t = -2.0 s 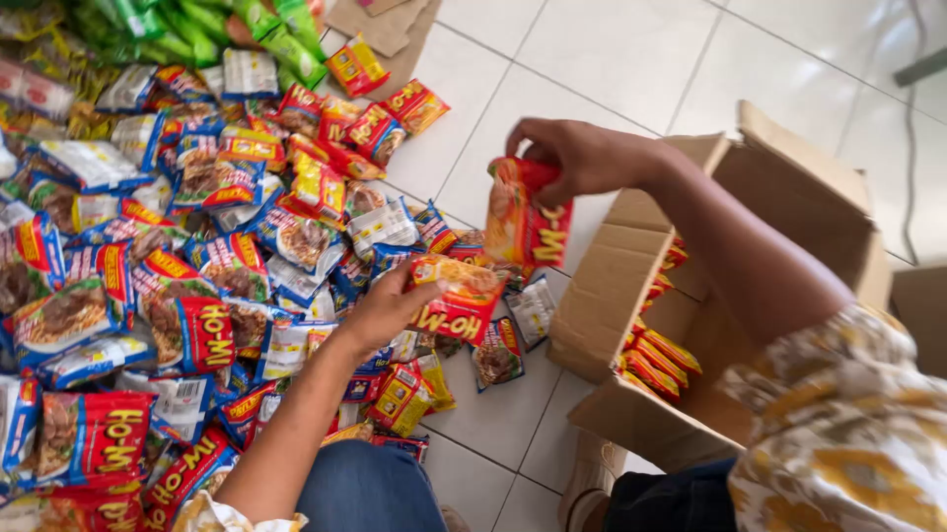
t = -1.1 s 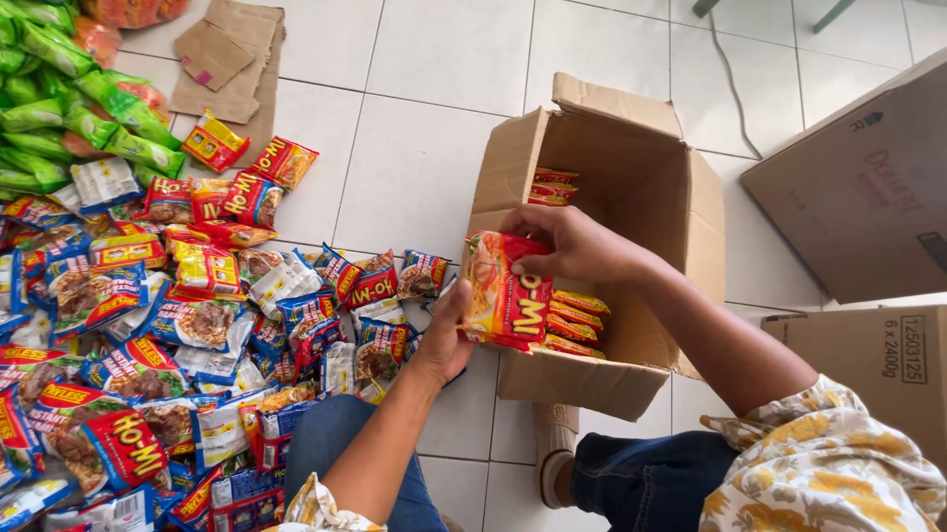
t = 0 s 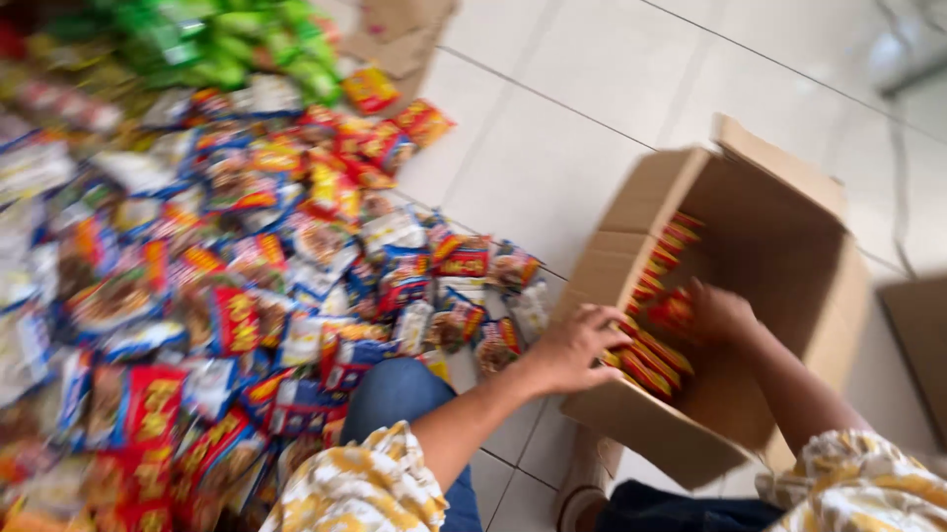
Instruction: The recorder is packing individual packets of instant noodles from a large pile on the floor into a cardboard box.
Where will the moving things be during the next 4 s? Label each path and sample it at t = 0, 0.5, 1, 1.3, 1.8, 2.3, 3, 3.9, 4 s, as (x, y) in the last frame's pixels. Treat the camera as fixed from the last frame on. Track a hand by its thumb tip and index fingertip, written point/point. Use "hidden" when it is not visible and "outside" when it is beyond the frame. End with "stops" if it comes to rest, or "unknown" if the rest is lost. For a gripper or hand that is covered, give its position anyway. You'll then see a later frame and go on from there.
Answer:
red-orange Ho-Mi noodle packet: (673, 307) (638, 337) (663, 322) stops
red-orange Ho-Mi noodle packet: (666, 318) (637, 348) (658, 337) stops
red and yellow Ho-Mi noodle packet: (329, 189) (329, 189) (329, 189) (321, 177) (351, 218) (452, 327) (524, 318) (478, 294) (493, 292)
left hand: (618, 376)/(625, 341) (614, 390)/(616, 358) (537, 269)/(524, 269) (333, 210)/(330, 184) (334, 201)/(332, 202) (432, 240)/(433, 241) (339, 185)/(319, 171) (425, 261)/(429, 245) (428, 255)/(446, 248)
right hand: (683, 327)/(691, 281) (654, 352)/(642, 316) (673, 337)/(673, 293) (712, 324)/(714, 294) (596, 267)/(587, 235) (475, 336)/(478, 314) (551, 338)/(549, 322) (511, 288)/(490, 279) (523, 288)/(500, 276)

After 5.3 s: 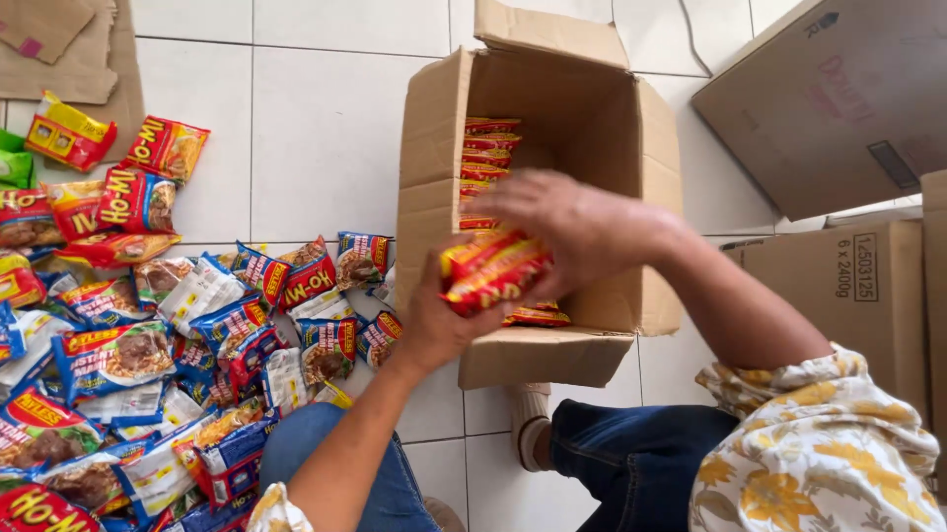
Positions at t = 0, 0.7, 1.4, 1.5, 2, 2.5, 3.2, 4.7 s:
open cardboard box: (540, 199) (543, 208) (554, 208) (544, 199) (528, 195) (542, 213) (451, 212) (451, 212)
red and yellow Ho-Mi noodle packet: (500, 278) (524, 234) (520, 231) (520, 231) hidden hidden hidden hidden
red and yellow Ho-Mi noodle packet: (482, 256) (522, 220) (515, 219) (515, 219) hidden hidden hidden hidden
red and yellow Ho-Mi noodle packet: (12, 278) (12, 278) (12, 278) (12, 278) (12, 278) (12, 278) (12, 278) (91, 361)
left hand: (507, 304)/(468, 239) (515, 365)/(520, 357) (524, 354)/(523, 355) (522, 356)/(521, 357) (511, 337)/(517, 333) (534, 329)/(534, 331) (452, 348)/(450, 341) (168, 450)/(151, 445)
right hand: (529, 300)/(462, 203) (533, 247)/(526, 213) (519, 210)/(510, 234) (509, 206)/(504, 230) (498, 232)/(500, 212) (592, 334)/(584, 320) (522, 262)/(515, 236) (107, 302)/(102, 308)

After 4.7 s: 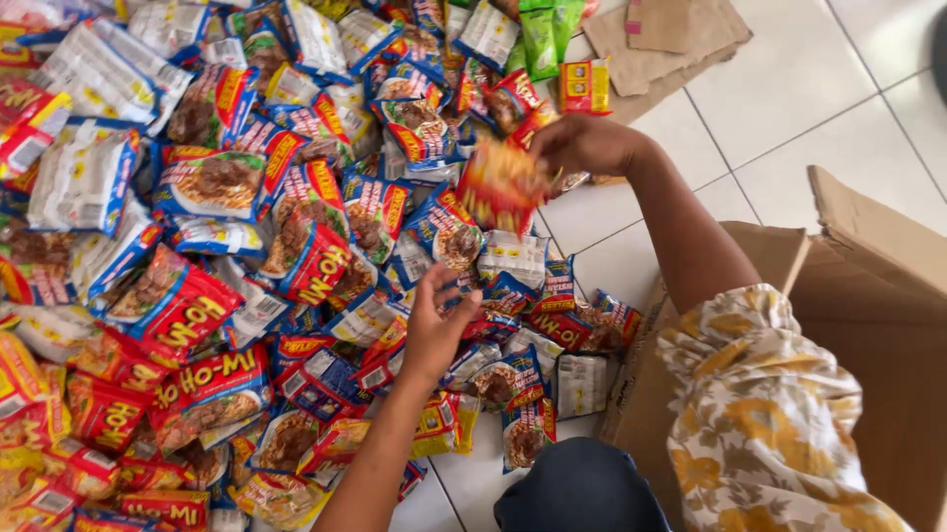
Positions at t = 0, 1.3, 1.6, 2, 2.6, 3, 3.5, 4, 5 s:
open cardboard box: (814, 369) (814, 369) (814, 369) (814, 369) (816, 414) (823, 423) (832, 414) (793, 382) (793, 382)
red and yellow Ho-Mi noodle packet: (500, 185) (559, 286) (710, 320) outside (856, 359) (776, 331) hidden hidden hidden
red-orange Ho-Mi noodle packet: hidden (672, 130) (676, 344) (850, 431) (795, 351) (732, 331) hidden hidden hidden
left hand: (474, 294)/(458, 271) (514, 252)/(532, 258) (648, 288)/(672, 290) outside/(915, 417) (782, 474)/(811, 414) (761, 473)/(789, 394) (781, 470)/(785, 412) (552, 360)/(546, 362) (282, 330)/(276, 342)
right hand: (544, 158)/(537, 157) (709, 149)/(721, 77) (762, 403)/(781, 342) (937, 526)/outside (848, 382)/(865, 347) (767, 356)/(780, 313) (737, 357)/(776, 321) (806, 319)/(817, 341) (421, 367)/(408, 323)

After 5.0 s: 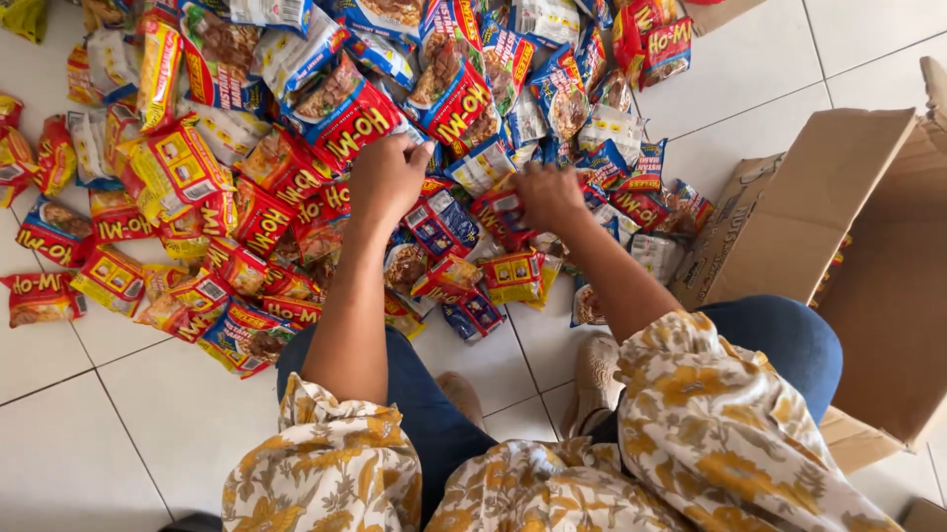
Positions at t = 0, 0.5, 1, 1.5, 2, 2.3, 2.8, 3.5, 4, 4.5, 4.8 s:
open cardboard box: (836, 273) (836, 273) (836, 273) (836, 273) (836, 273) (836, 273) (836, 273) (859, 280) (879, 319) (889, 301) (885, 307)
red-orange Ho-Mi noodle packet: (447, 278) (437, 281) (542, 146) (560, 169) (600, 163) (641, 204) (789, 239) outside (861, 242) hidden hidden
red and yellow Ho-Mi noodle packet: (512, 276) (512, 276) (512, 276) (513, 269) (561, 272) (672, 257) (777, 276) (946, 309) (848, 257) hidden hidden
dark blue and red noodle packet: (506, 214) (562, 178) stops
left hand: (431, 143)/(416, 159) (445, 152)/(431, 167) (523, 166)/(506, 129) (551, 170)/(549, 157) (597, 166)/(603, 147) (647, 198)/(655, 196) (784, 295)/(791, 245) (792, 409)/(821, 407) (754, 417)/(764, 415) (731, 402)/(769, 405) (649, 266)/(645, 258)
right hand: (523, 221)/(513, 179) (456, 284)/(440, 259) (554, 167)/(548, 152) (531, 305)/(515, 270) (579, 276)/(565, 257) (713, 274)/(702, 239) (812, 313)/(884, 221) (946, 334)/outside (879, 270)/(898, 251) (826, 269)/(842, 255) (798, 253)/(837, 238)

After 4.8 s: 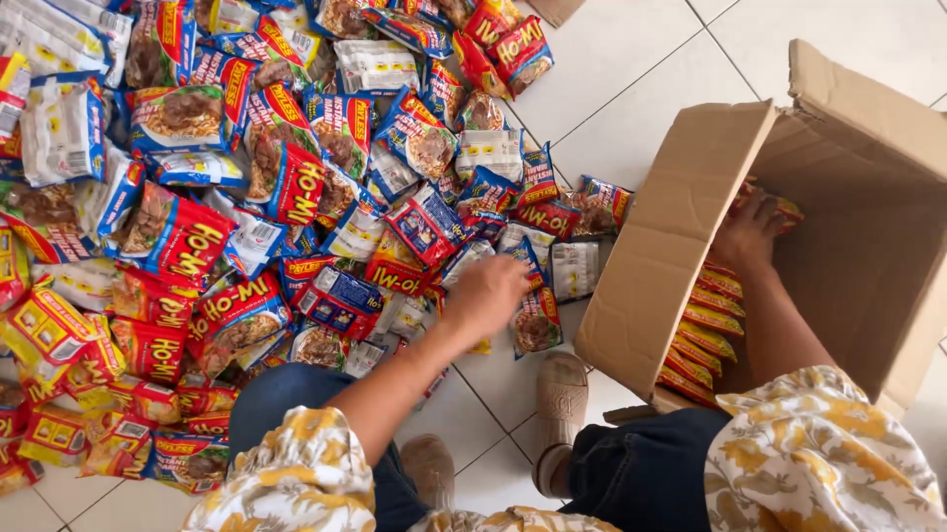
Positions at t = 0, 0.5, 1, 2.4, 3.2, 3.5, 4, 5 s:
open cardboard box: (769, 251) (769, 251) (769, 251) (769, 251) (769, 251) (769, 251) (769, 251) (855, 299)
red and yellow Ho-Mi noodle packet: (476, 340) (480, 318) (491, 305) (504, 240) (515, 303) (601, 259) (803, 207) (755, 186)
red-orange Ho-Mi noodle packet: (397, 269) (397, 269) (397, 269) (423, 256) (478, 268) (568, 220) (816, 185) (759, 174)
left hand: (525, 284)/(523, 276) (480, 319)/(483, 297) (478, 316)/(478, 303) (421, 255)/(403, 251) (511, 239)/(500, 232) (576, 274)/(571, 211) (702, 302)/(698, 218) (688, 310)/(675, 241)
right hand: (723, 210)/(756, 186) (736, 154)/(755, 143) (484, 288)/(490, 286) (524, 263)/(518, 228) (538, 309)/(525, 270) (618, 270)/(615, 216) (799, 242)/(835, 169) (682, 217)/(723, 170)

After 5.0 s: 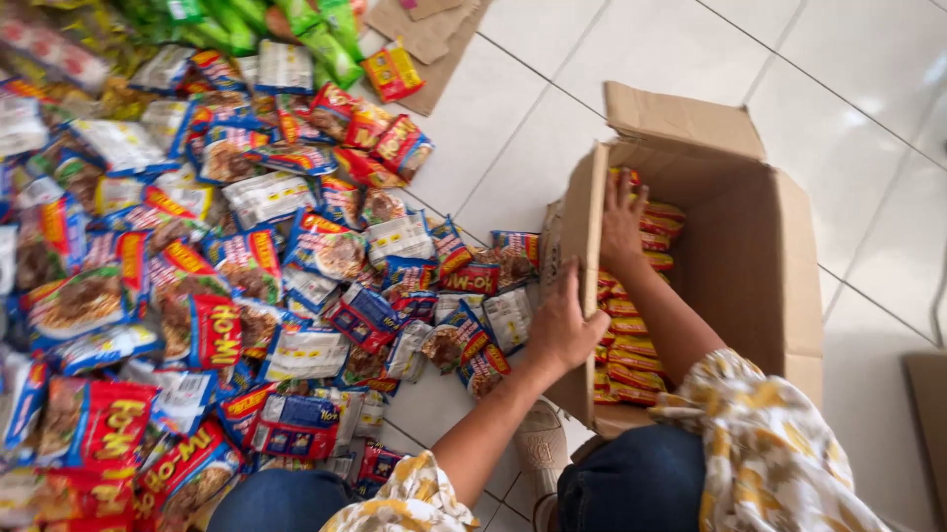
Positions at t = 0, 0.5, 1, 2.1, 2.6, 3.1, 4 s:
open cardboard box: (688, 259) (544, 310) stops
red and blue Ho-Mi beef noodle packet: (96, 424) (96, 424) (96, 424) (175, 331) (281, 365) stops
red-orange Ho-Mi noodle packet: hidden hidden hidden hidden (227, 420) (397, 306) (419, 298)
left hand: (598, 311)/(565, 256) (453, 287)/(441, 277) (194, 329)/(205, 327) (218, 367)/(227, 361) (264, 427)/(188, 418) (406, 363)/(374, 299) (407, 332)/(403, 300)
right hand: (581, 230)/(594, 182) (617, 205)/(616, 182) (571, 337)/(544, 335) (458, 370)/(442, 370) (433, 396)/(419, 375) (393, 318)/(404, 267) (414, 302)/(409, 284)

